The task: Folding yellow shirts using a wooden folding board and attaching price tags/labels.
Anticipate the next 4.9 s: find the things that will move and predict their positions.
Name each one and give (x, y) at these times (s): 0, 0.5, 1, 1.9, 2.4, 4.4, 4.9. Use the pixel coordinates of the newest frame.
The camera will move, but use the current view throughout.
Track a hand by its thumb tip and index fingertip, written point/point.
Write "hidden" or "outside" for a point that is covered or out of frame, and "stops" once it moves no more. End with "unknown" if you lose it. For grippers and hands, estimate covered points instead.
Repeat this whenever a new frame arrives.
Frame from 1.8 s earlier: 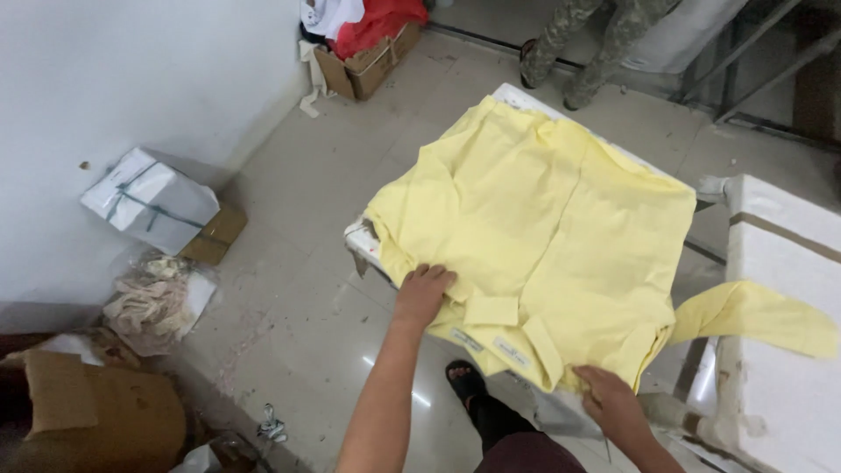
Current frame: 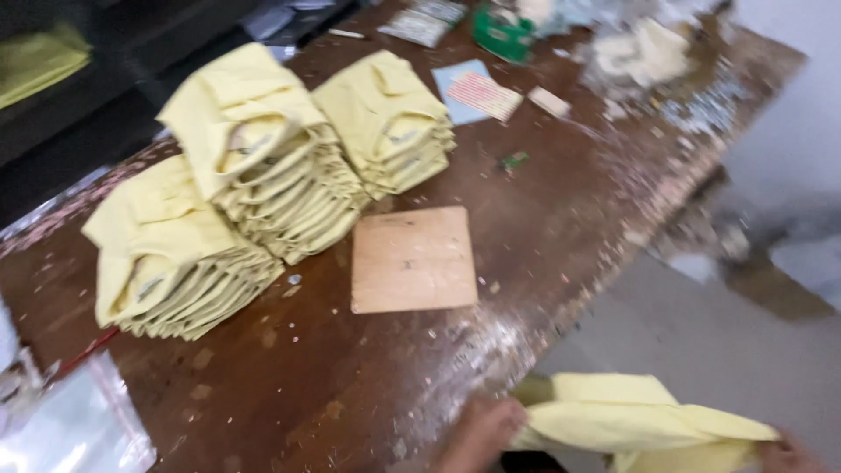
yellow long-sleeved shirt: (637, 423) (486, 280) (401, 356) (359, 357) (370, 349) (365, 356) (365, 356)
wooden folding board: (414, 259) (414, 259) (414, 259) (414, 259) (414, 259) (511, 206) (311, 453)
right hand: (781, 417)/(777, 405) (411, 224)/(390, 218) (322, 407)/(308, 395) (375, 289)/(375, 264) (391, 287)/(389, 267) (516, 209)/(511, 195) (306, 367)/(308, 368)

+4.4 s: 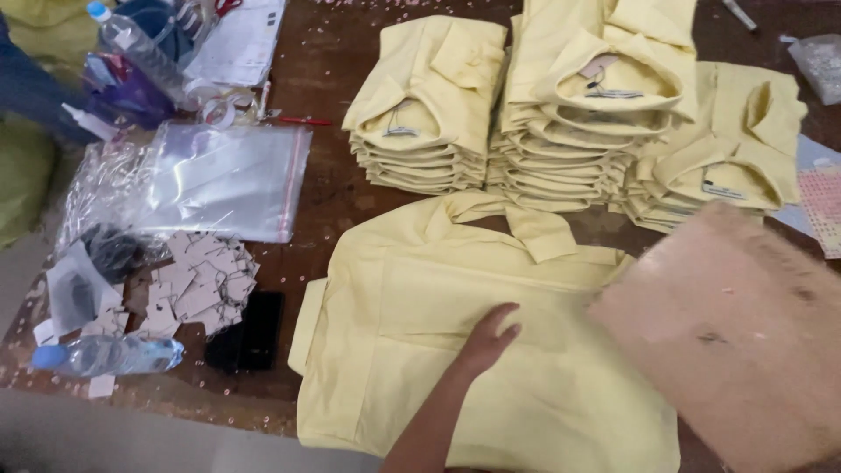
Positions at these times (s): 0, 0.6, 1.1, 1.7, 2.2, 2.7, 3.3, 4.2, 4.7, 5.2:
yellow long-sleeved shirt: (486, 342) (486, 342) (486, 342) (506, 349) (479, 411) (496, 348) (496, 332) (497, 338) (512, 346) (521, 344)
wooden folding board: (733, 342) (355, 347) (343, 335) (345, 319) stops
left hand: (516, 326)/(515, 304) (284, 375)/(270, 356) (278, 362)/(266, 344) (343, 450)/(342, 434) outside/(272, 435) (325, 397)/(317, 371) (345, 420)/(346, 415) (367, 387)/(370, 362) (408, 383)/(406, 352) (428, 389)/(426, 354)
right hand: (761, 369)/(774, 352) (435, 294)/(434, 294) (453, 396)/(461, 381) outside outside (502, 460)/(514, 433) (421, 460)/(442, 415) (579, 442)/(595, 413) (613, 451)/(608, 462) outside

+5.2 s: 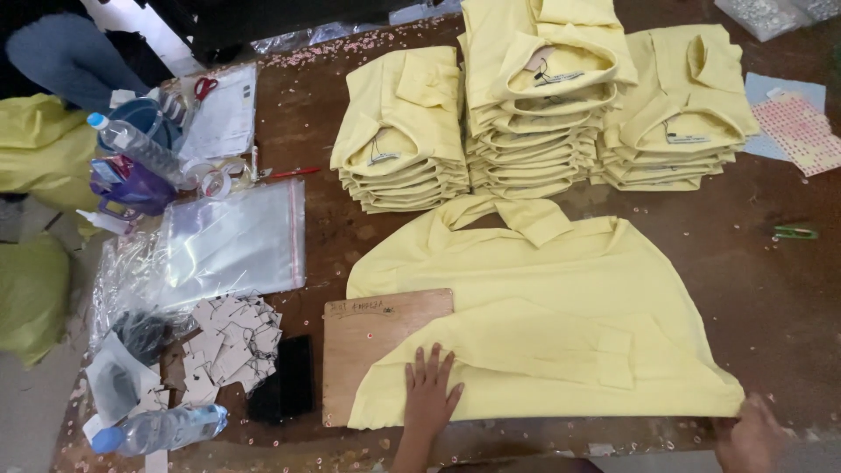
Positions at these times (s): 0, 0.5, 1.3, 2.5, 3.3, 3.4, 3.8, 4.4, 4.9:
yellow long-sleeved shirt: (539, 322) (529, 322) (503, 298) (519, 338) (493, 340) (495, 340) (495, 349) (479, 347) (499, 342)
left hand: (462, 383)/(452, 352) (456, 376)/(449, 346) (395, 259)/(390, 249) (376, 344)/(372, 341) (382, 361)/(375, 355) (378, 362)/(375, 355) (393, 342)/(398, 334) (382, 369)/(402, 369) (378, 351)/(385, 351)
right hand: (724, 407)/(733, 399) (563, 379)/(555, 348) (576, 234)/(580, 219) (662, 332)/(649, 317) (483, 233)/(475, 229) (496, 248)/(479, 242) outside (421, 266)/(416, 245) (454, 345)/(447, 334)

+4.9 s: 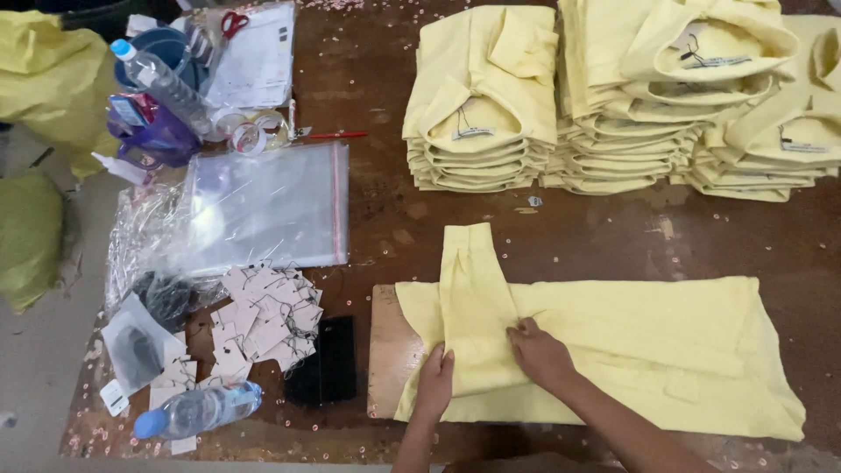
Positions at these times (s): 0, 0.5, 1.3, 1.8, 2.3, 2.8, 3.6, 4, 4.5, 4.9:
yellow long-sleeved shirt: (585, 355) (600, 351) (614, 351) (620, 357) (584, 360) (559, 361) (519, 344) (488, 349) (473, 342) (470, 317)
wooden folding board: (390, 349) (390, 349) (390, 349) (390, 349) (390, 349) (390, 349) (390, 349) (390, 349) (390, 349) (475, 337)
left hand: (450, 351)/(454, 350) (522, 367)/(516, 341) (747, 382)/(753, 343) (789, 409)/(778, 365) (789, 438)/(792, 401) (698, 435)/(686, 415) (713, 433)/(668, 384) (436, 422)/(448, 390) (402, 418)/(396, 426) (433, 445)/(427, 446)
right hand: (522, 348)/(512, 334) (519, 314)/(514, 287) (804, 334)/(798, 313) (754, 335)/(729, 312) (746, 320)/(750, 317) (703, 344)/(678, 331) (664, 366)/(662, 367) (421, 352)/(424, 355) (427, 303)/(430, 293) (494, 298)/(478, 282)

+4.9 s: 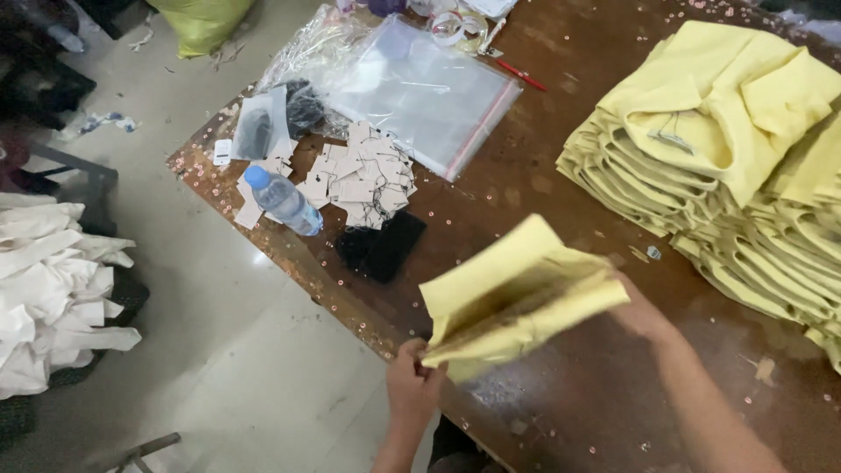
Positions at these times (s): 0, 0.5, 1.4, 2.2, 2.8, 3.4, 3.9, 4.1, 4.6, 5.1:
yellow long-sleeved shirt: (519, 300) (512, 321) (524, 301) (517, 309) (517, 309) (517, 309) (517, 309) (517, 309) (517, 309) (528, 320)
wooden folding board: (519, 313) (548, 430) (613, 425) (702, 426) stops
paper price tag with black string: hidden hidden hidden hidden hidden hidden (489, 298) (542, 358) (584, 415) outside
left hand: (438, 357)/(432, 354) (489, 420)/(489, 415) (507, 377)/(492, 384) (459, 344)/(440, 329) (469, 307)/(474, 296) (373, 195)/(374, 170) (489, 285)/(509, 278) (549, 348)/(569, 345) (598, 426)/(602, 428) (576, 447)/(583, 428)
right hand: (573, 289)/(566, 269) (593, 382)/(582, 368) (675, 470)/(675, 469) (483, 386)/(491, 346) (469, 307)/(474, 276) (475, 305)/(483, 277) (531, 364)/(544, 333) (550, 381)/(554, 355) (573, 437)/(570, 406) (716, 463)/outside

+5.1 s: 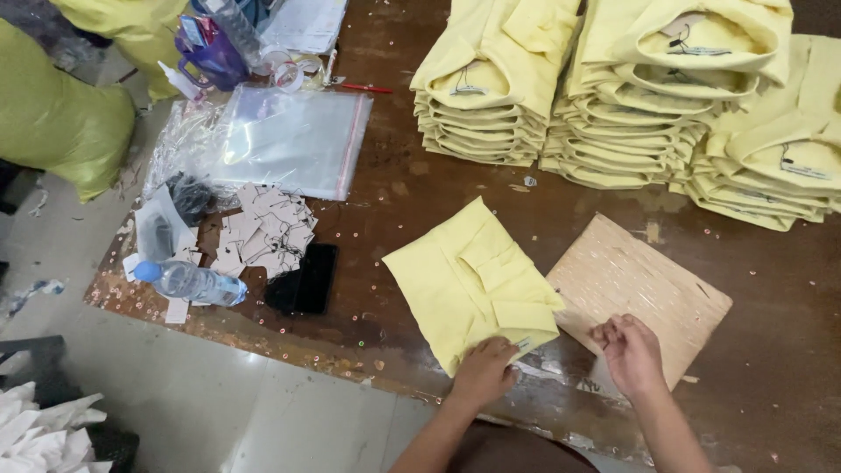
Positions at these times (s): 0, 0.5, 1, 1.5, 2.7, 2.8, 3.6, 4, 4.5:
yellow long-sleeved shirt: (476, 286) (457, 254) (476, 298) (472, 297) (477, 305) stops
paper price tag with black string: (605, 376) (534, 372) (520, 373) hidden hidden hidden (525, 386) stops
left hand: (511, 366)/(514, 349) (497, 330)/(496, 323) (520, 374)/(527, 360) (518, 370)/(515, 368) (497, 332)/(486, 312) (494, 329)/(481, 309) (523, 364)/(524, 329) (523, 371)/(531, 341) (516, 363)/(521, 331)
right hand: (613, 322)/(614, 335) (543, 352)/(538, 346) (531, 365)/(525, 372) (531, 371)/(525, 378) (545, 384)/(532, 369) (543, 386)/(532, 370) (527, 393)/(529, 377) (532, 365)/(527, 359) (529, 361)/(525, 357)

